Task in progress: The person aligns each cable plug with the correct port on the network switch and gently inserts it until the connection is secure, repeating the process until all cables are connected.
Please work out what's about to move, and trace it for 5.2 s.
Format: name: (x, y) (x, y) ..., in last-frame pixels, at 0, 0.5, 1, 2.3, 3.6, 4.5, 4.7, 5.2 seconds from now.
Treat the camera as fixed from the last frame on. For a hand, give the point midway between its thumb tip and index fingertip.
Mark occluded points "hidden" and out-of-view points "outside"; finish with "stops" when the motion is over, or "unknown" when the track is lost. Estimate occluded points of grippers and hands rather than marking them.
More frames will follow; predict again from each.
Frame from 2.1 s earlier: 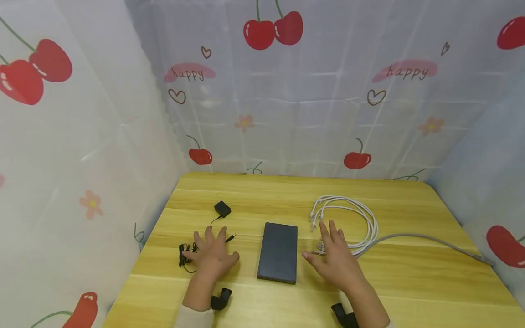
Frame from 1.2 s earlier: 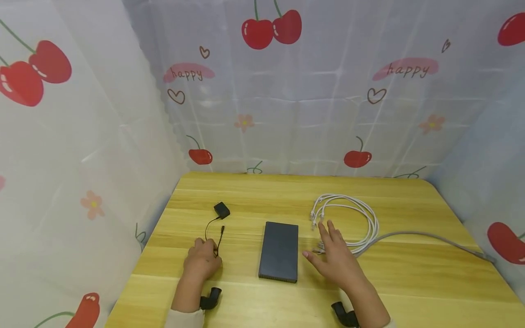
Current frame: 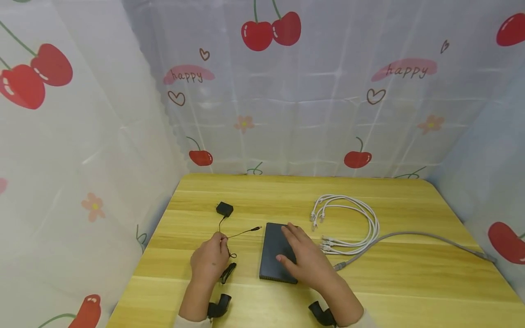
black power adapter with cord: (220, 231) (227, 233) (230, 234) (231, 239) stops
left hand: (230, 241) (239, 242) (245, 244) (270, 255) (264, 248) stops
right hand: (281, 242) (275, 243) (275, 248) (271, 257) (260, 264) (262, 261) (263, 260) (269, 254)

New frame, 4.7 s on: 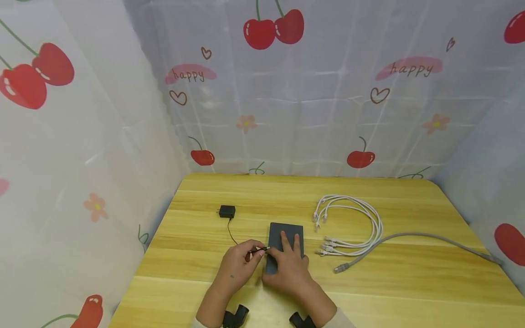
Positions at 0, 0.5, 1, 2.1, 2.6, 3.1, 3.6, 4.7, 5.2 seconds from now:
left hand: (268, 250) (268, 250) (269, 252) (272, 257) (274, 263) stops
right hand: (265, 261) (271, 254) (274, 252) stops

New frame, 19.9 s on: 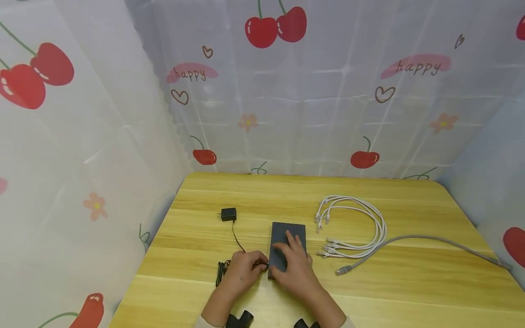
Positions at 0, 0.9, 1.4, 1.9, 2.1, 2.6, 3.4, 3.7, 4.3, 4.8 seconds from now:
gray ethernet cable: (424, 237) (424, 237) (424, 237) (424, 237) (424, 237) (424, 237) (426, 240) (423, 244) (419, 245) (418, 247)
left hand: (271, 266) (268, 264) (275, 259) (286, 272) (286, 272) (284, 269) (284, 269) (284, 268) (287, 263) (304, 258)
right hand: (274, 255) (274, 253) (291, 263) (314, 270) (322, 270) (338, 270) (335, 269) (331, 263) (328, 254) (327, 248)

